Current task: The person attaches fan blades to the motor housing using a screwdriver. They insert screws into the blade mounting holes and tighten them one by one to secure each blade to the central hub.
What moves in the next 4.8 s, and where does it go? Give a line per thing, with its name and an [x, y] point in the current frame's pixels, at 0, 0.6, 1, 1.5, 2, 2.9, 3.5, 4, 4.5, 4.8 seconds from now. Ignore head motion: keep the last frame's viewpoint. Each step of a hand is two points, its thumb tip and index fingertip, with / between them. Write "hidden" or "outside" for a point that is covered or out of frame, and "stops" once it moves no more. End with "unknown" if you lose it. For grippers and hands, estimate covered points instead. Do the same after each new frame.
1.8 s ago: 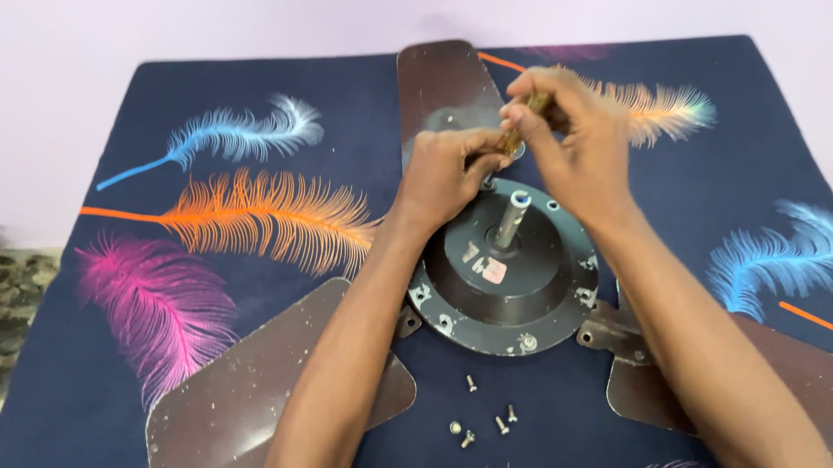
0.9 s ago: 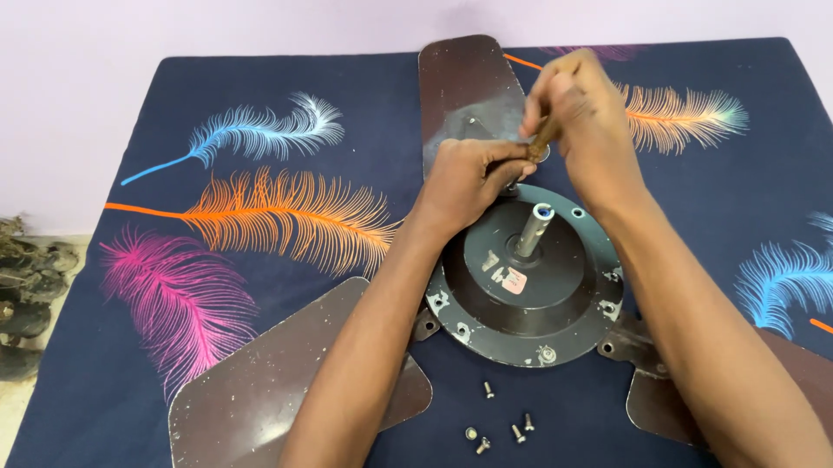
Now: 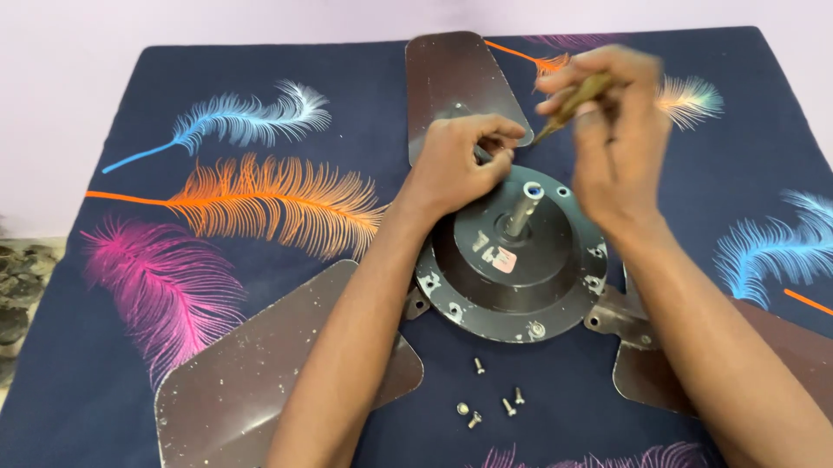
yellow-handled screwdriver: [574, 104] [549, 147] hidden hidden hidden hidden hidden hidden hidden hidden
left hand: [507, 151]/[517, 129] [465, 162]/[487, 150] [464, 162]/[484, 153] [466, 162]/[484, 151] stops
right hand: [583, 109]/[577, 77] [543, 165]/[511, 153] [539, 170]/[508, 147] [540, 169]/[506, 148] stops

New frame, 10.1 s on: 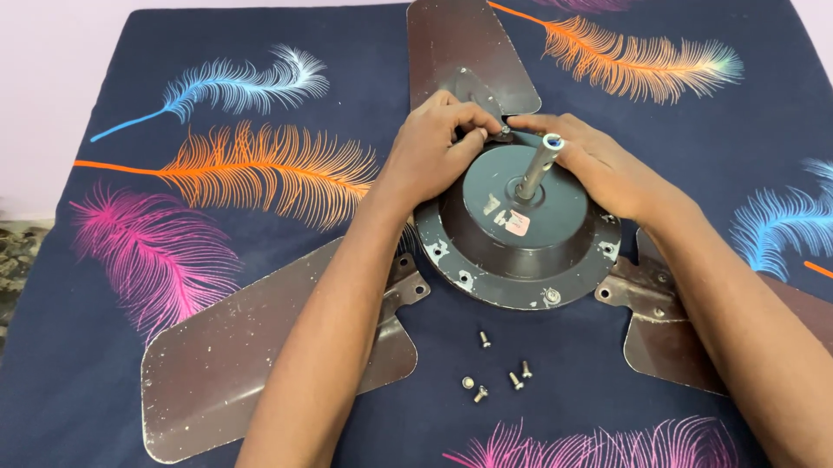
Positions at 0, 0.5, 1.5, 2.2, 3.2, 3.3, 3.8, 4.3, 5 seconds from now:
left hand: [483, 133]/[493, 126] [483, 134]/[494, 122] [484, 135]/[496, 126] [484, 141]/[493, 134] [489, 139]/[493, 122] [494, 138]/[494, 118] [504, 139]/[499, 129] [494, 135]/[498, 125] [502, 137]/[499, 122]
right hand: [555, 143]/[519, 121] [553, 142]/[520, 118] [556, 149]/[521, 130] [555, 154]/[521, 139] [553, 154]/[530, 142] [551, 153]/[532, 143] [549, 149]/[526, 138] [550, 150]/[516, 133] [554, 148]/[519, 131]

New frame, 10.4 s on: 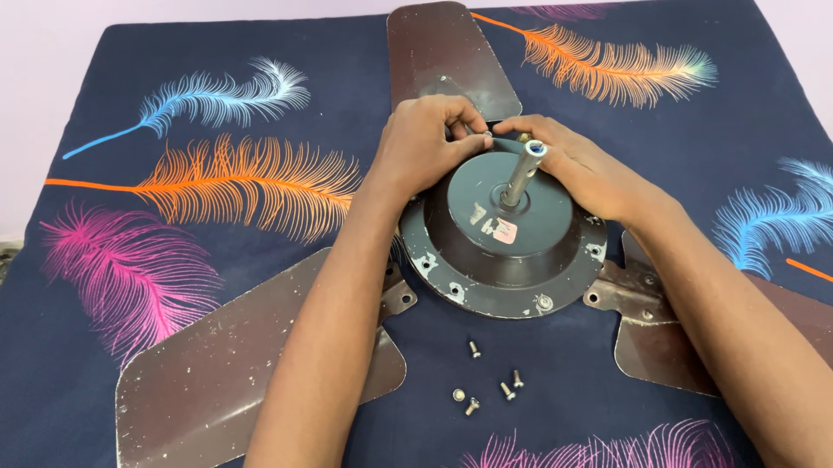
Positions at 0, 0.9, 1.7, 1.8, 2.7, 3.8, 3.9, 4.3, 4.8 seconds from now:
yellow-handled screwdriver: [523, 137] [523, 139] hidden hidden hidden [640, 280] [640, 279] [628, 293] [608, 302]
left hand: [488, 142]/[478, 130] [483, 130]/[470, 129] [492, 355]/[485, 342] [486, 367]/[475, 357] [486, 346]/[490, 327] [537, 330]/[540, 299] [538, 331]/[540, 300] [540, 335]/[538, 305] [537, 336]/[532, 307]
right hand: [536, 148]/[504, 129] [535, 150]/[499, 131] [535, 149]/[500, 137] [536, 150]/[500, 135] [597, 113]/[573, 87] [656, 273]/[696, 235] [656, 272]/[698, 233] [585, 293]/[665, 250] [568, 303]/[634, 267]

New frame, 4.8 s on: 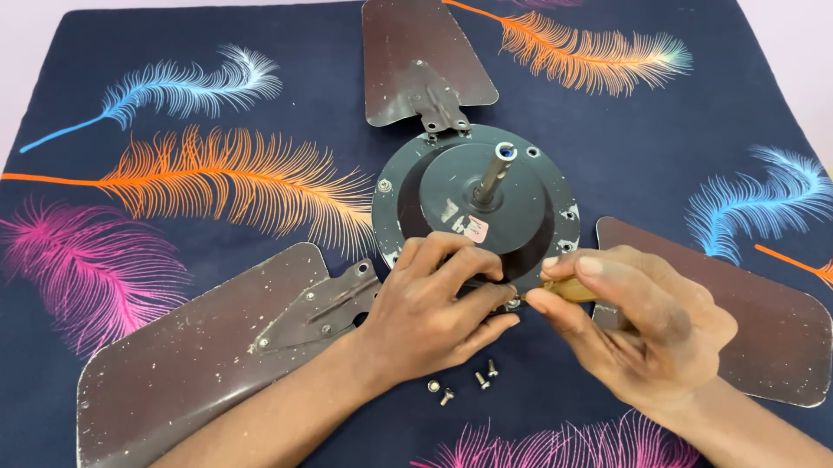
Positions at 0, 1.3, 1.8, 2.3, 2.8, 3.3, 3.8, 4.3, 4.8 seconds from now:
yellow-handled screwdriver: [570, 289] [565, 310] [600, 302] [584, 290] [573, 282] hidden hidden hidden hidden
small silver screw: [513, 303] [513, 307] [515, 302] [515, 302] [508, 302] [505, 302] [509, 302] [492, 301] [499, 298]
left hand: [509, 324]/[503, 295] [508, 326]/[506, 296] [510, 325]/[501, 299] [511, 325]/[499, 302] [505, 326]/[492, 312] [505, 325]/[489, 318] [508, 325]/[493, 309] [477, 323]/[482, 301] [472, 327]/[494, 302]
right hand: [534, 291]/[593, 253] [543, 311]/[577, 269] [601, 305]/[624, 255] [577, 301]/[549, 267] [579, 328]/[514, 288] [570, 330]/[509, 276] [573, 326]/[516, 288] [555, 324]/[503, 280] [557, 328]/[505, 274]

